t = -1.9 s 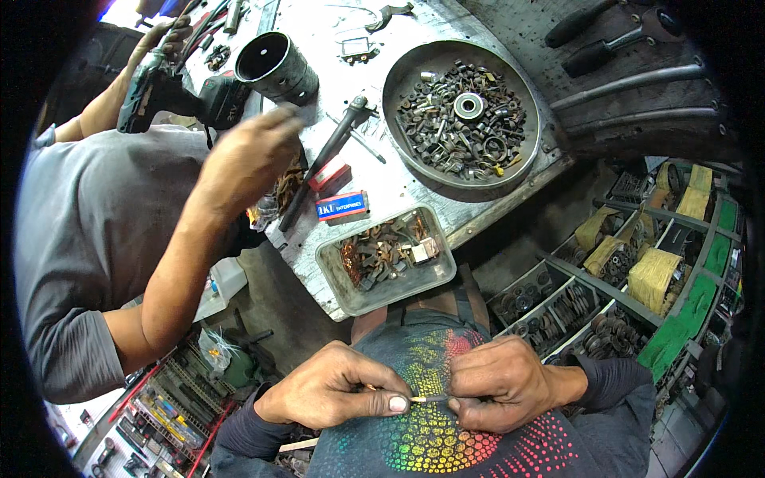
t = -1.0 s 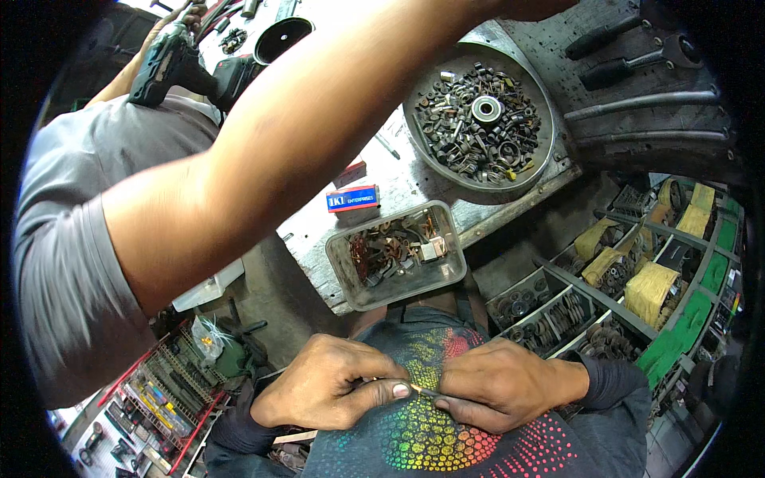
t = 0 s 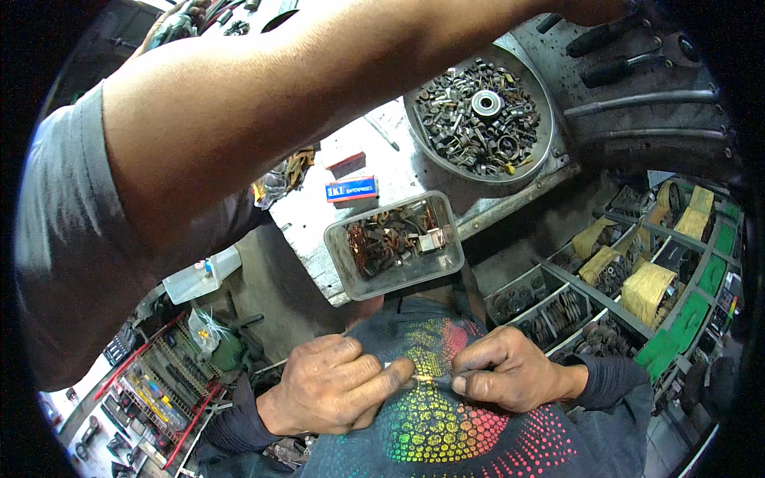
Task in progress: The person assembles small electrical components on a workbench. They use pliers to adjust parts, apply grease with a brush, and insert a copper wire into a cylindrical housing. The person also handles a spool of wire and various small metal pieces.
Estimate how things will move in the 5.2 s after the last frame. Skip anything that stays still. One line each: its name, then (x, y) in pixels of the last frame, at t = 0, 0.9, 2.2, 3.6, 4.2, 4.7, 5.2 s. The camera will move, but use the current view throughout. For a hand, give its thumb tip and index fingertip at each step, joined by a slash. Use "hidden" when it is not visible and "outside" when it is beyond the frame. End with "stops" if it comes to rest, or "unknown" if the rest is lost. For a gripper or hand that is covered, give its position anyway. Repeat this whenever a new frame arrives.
carbon brush with copper lead: (433, 379) (433, 262) hidden hidden hidden hidden hidden
carbon brush with copper lead: hidden hidden hidden hidden hidden (403, 228) (400, 296)
small bunch of carbon brushes: hidden (338, 309) (352, 303) (342, 314) (327, 290) (341, 288) (359, 314)
left hand: (385, 386)/(405, 365) (368, 304)/(359, 269) (366, 281)/(342, 247) (339, 286)/(337, 261) (354, 283)/(335, 250) (370, 278)/(347, 250) (392, 311)/(383, 274)
right hand: (451, 388)/(463, 393) (455, 290)/(461, 274) (443, 273)/(449, 269) (450, 288)/(441, 272) (396, 256)/(398, 248) (413, 239)/(425, 231) (420, 318)/(432, 303)

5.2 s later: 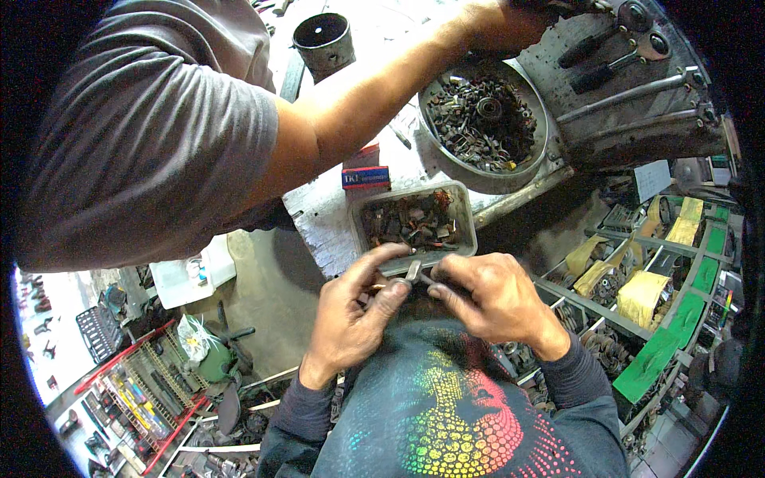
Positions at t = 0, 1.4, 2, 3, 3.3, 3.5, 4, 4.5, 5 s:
carbon brush with copper lead: (415, 272) (417, 267) (413, 280) (414, 264) (411, 283) (413, 286) (415, 294) (409, 291) hidden
small bunch of carbon brushes: (373, 290) hidden hidden (391, 299) (402, 308) (405, 308) (409, 311) (413, 308) (344, 281)
left hand: (407, 285)/(398, 251) (415, 277)/(416, 272) (405, 280)/(405, 268) (409, 302)/(385, 227) (412, 312)/(394, 228) (415, 317)/(400, 229) (420, 319)/(406, 228) (421, 315)/(410, 224) (321, 261)/(334, 256)
right hand: (433, 296)/(446, 280) (438, 295)/(427, 262) (426, 301)/(425, 269) (438, 271)/(431, 254) (430, 282)/(422, 267) (435, 283)/(427, 269) (431, 299)/(421, 279) (452, 306)/(444, 243) (457, 269)/(446, 248)

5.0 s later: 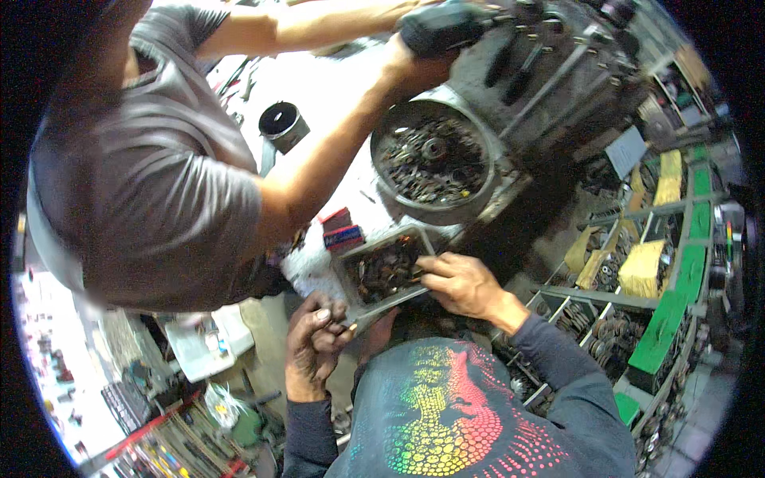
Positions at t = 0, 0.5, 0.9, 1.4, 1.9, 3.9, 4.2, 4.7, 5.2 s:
clear plastic tub of carbon brushes: (385, 270) (649, 285) hidden hidden hidden hidden hidden hidden hidden
carbon brush with copper lead: hidden hidden hidden hidden hidden (111, 132) (122, 103) (153, 52) (173, 32)
small bunch of carbon brushes: (338, 325) hidden hidden hidden hidden (124, 151) (122, 123) (140, 75) (186, 37)
left hand: (316, 312)/(327, 306) (394, 282)/(401, 285) (547, 237)/(527, 254) (568, 229)/(550, 251) (462, 318)/(456, 330) (116, 147)/(122, 144) (118, 116)/(121, 115) (139, 68)/(142, 68) (184, 33)/(185, 31)
right hand: (438, 297)/(422, 281) (644, 366)/(663, 347) unknown

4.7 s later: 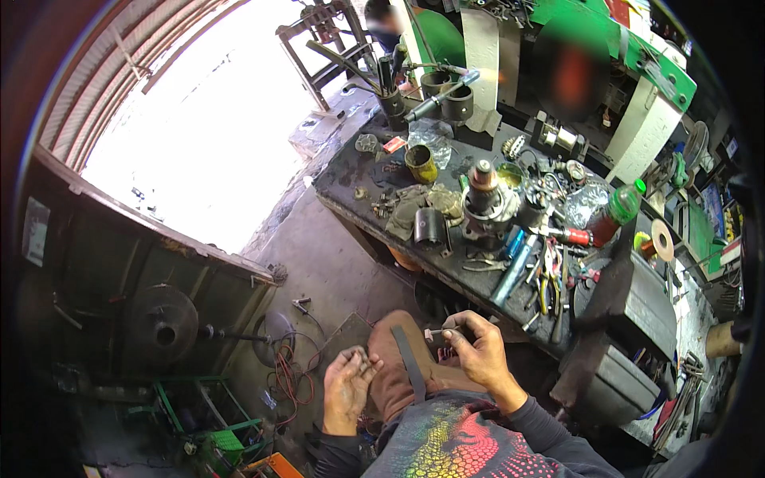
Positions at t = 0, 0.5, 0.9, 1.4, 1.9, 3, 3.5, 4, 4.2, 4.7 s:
carbon brush with copper lead: (435, 333) (393, 227) (387, 193) hidden hidden hidden hidden hidden hidden hidden
small bunch of carbon brushes: (359, 362) (371, 215) (375, 218) (380, 222) (380, 222) hidden hidden hidden hidden hidden
left hand: (357, 356)/(362, 349) (369, 207)/(371, 202) (370, 206)/(376, 193) (339, 316)/(336, 316) (386, 357)/(389, 358) (383, 291)/(392, 284) (419, 244)/(427, 200) (409, 235)/(434, 201) (411, 241)/(433, 198) (364, 230)/(371, 200)
right hand: (447, 333)/(448, 327) (400, 230)/(403, 223) (394, 213)/(395, 199) (416, 379)/(420, 381) (403, 331)/(407, 327) (425, 325)/(437, 317) (418, 323)/(426, 315) (411, 316)/(418, 308) (409, 314)/(416, 307) (410, 307)/(418, 300)

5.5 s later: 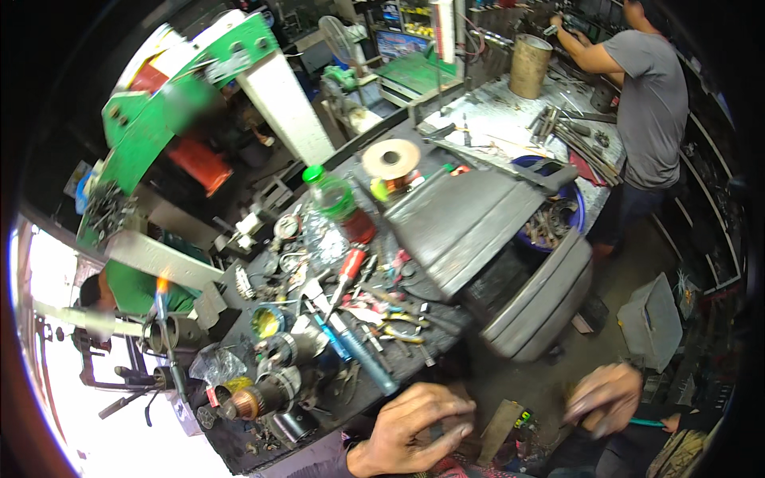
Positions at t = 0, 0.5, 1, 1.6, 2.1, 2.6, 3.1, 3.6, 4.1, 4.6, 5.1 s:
red spool of solder wire: hidden (501, 142) (459, 142) (459, 125) (288, 429) (220, 459) (236, 453) stops
large torch-heated soldering iron: (170, 349) (170, 349) (170, 349) (170, 349) (170, 349) (170, 349) (180, 349) (223, 407) (225, 383) (216, 398) (253, 414)
left hand: (463, 432)/(468, 408) (519, 336)/(538, 299) (540, 324)/(547, 288) (567, 303)/(559, 264) (360, 457)/(205, 355) (230, 457)/(212, 452) (249, 452)/(225, 449) (246, 394)/(229, 380) (240, 390)/(224, 374) (222, 470)/(212, 462) (231, 468)/(223, 462)
right hand: (590, 440)/(574, 409) (637, 202)/(619, 202) (472, 171)/(462, 165) (467, 133)/(461, 119) (424, 370)/(311, 317) (190, 404)/(196, 385) (174, 354)/(179, 351) (242, 422)/(239, 404) (227, 384)/(220, 368) (236, 416)/(247, 397) (294, 441)/(285, 416)

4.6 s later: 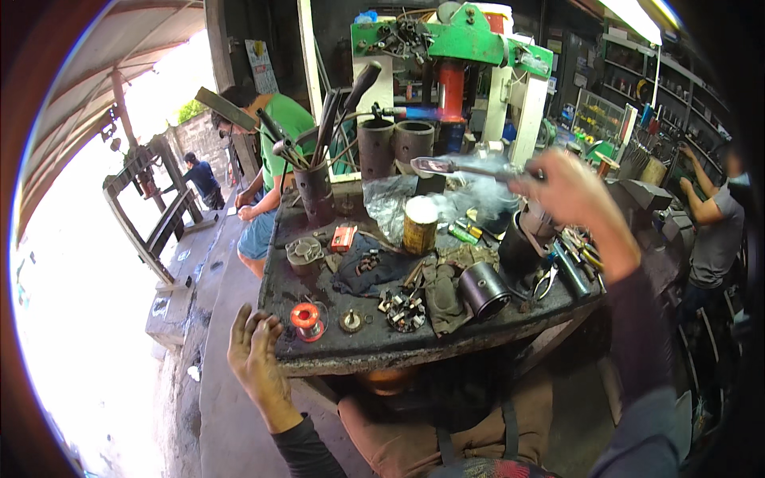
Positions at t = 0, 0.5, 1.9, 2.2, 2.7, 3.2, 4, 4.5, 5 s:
red spool of solder wire: (307, 320) (307, 320) (307, 320) (307, 320) (303, 323) (413, 413) (297, 324) (322, 315) (322, 315)
large torch-heated soldering iron: (480, 172) (472, 235) (418, 138) stops
left hand: (264, 322)/(250, 304) (271, 334)/(263, 320) (326, 98)/(317, 96) (280, 98)/(268, 91) (316, 333)/(296, 305) (428, 419)/(425, 394) (311, 333)/(299, 304) (393, 331)/(382, 305) (413, 336)/(409, 325)
right hand: (509, 191)/(528, 187) (506, 288)/(499, 263) (425, 141)/(415, 160) (492, 226)/(472, 224) (449, 393)/(436, 373) (474, 416)/(460, 403) (395, 307)/(401, 299) (406, 309)/(411, 300) (455, 214)/(430, 208)

